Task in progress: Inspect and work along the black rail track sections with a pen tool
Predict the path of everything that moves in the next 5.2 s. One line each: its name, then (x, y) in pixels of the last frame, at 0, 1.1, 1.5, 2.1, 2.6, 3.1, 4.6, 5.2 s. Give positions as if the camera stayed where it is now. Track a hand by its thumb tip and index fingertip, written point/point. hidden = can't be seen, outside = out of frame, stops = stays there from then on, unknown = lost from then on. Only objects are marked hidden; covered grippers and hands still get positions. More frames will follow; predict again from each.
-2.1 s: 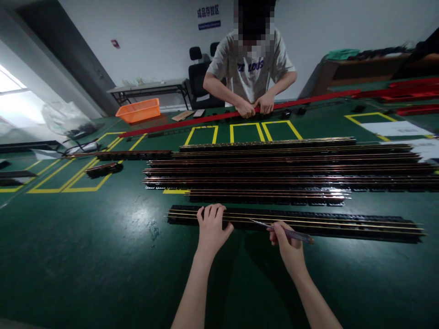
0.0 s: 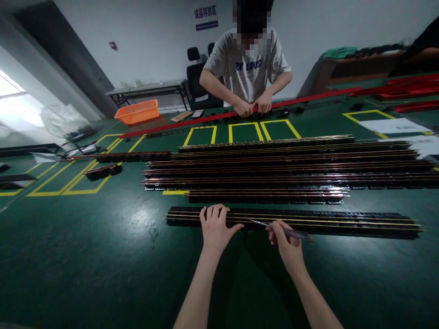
right hand: (272, 222)/(267, 232) (279, 219)/(273, 230) (275, 221)/(269, 230) (274, 221)/(268, 231) (274, 221)/(269, 231) (275, 220)/(269, 230) (279, 220)/(272, 230) (282, 220)/(274, 230)

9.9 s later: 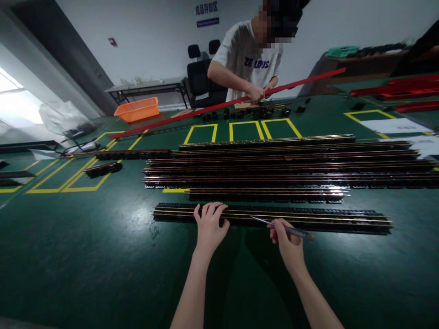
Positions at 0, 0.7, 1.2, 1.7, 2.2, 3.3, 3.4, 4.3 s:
black rail strip with brass wires: (265, 216) (265, 216) (265, 216) (263, 216) (257, 217) stops
left hand: (223, 218)/(227, 208) (227, 221)/(229, 207) (235, 220)/(230, 208) stops

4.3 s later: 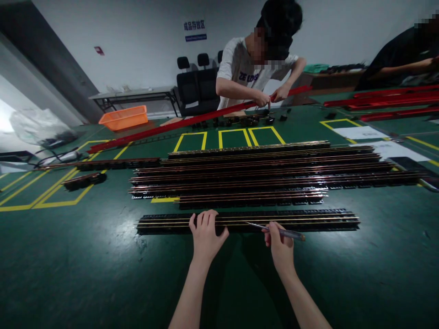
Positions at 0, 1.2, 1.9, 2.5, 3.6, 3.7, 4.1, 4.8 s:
black rail strip with brass wires: (247, 221) (245, 221) (245, 222) (244, 222) (239, 222) (238, 222) (236, 222) (234, 223)
left hand: (224, 225)/(219, 216) (219, 226)/(224, 215) (219, 227)/(225, 214) (219, 227)/(225, 215) (214, 227)/(219, 216) (215, 227)/(219, 216) (222, 227)/(218, 217) (221, 226)/(215, 217)

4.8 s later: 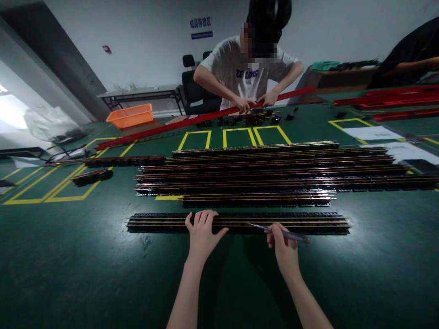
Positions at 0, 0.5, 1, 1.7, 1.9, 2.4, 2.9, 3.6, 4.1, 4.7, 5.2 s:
black rail strip with brass wires: (237, 223) (237, 223) (233, 222) (228, 222) (228, 222) (228, 222) (227, 222) (224, 223) (219, 222) stops
pen tool with metal tip: (281, 232) (281, 233) (281, 233) (288, 234) (287, 234) (287, 234) (288, 234) (283, 233) (282, 233) (287, 234) (292, 234)
left hand: (224, 225)/(218, 217) (223, 226)/(222, 216) (221, 226)/(226, 215) (215, 225)/(222, 216) (215, 225)/(222, 216) (227, 227)/(223, 215) (229, 226)/(223, 215) (224, 225)/(221, 215) (220, 225)/(219, 214) stops
right hand: (272, 224)/(266, 235) (271, 224)/(266, 235) (272, 223)/(266, 234) (280, 223)/(272, 233) (279, 223)/(271, 233) (278, 223)/(271, 233) (277, 223)/(271, 233) (274, 223)/(267, 232) (273, 222)/(268, 233) (279, 222)/(270, 231) (285, 223)/(275, 233)

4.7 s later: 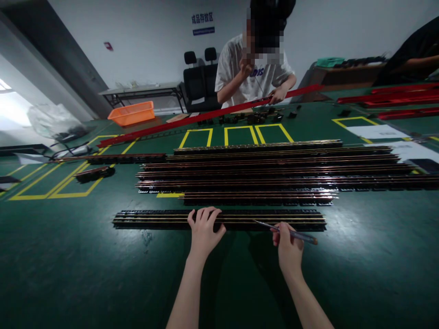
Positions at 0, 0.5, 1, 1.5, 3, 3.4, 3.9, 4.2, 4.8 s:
black rail strip with brass wires: (219, 219) (218, 220) (216, 219) (215, 220) (210, 220) (209, 220) (205, 220) stops
right hand: (280, 221)/(272, 230) (286, 222)/(276, 231) (278, 221)/(272, 231) (276, 221)/(270, 230) (266, 224)/(265, 234) (271, 222)/(267, 233) (274, 221)/(270, 233) (276, 221)/(270, 232) (278, 221)/(273, 232)

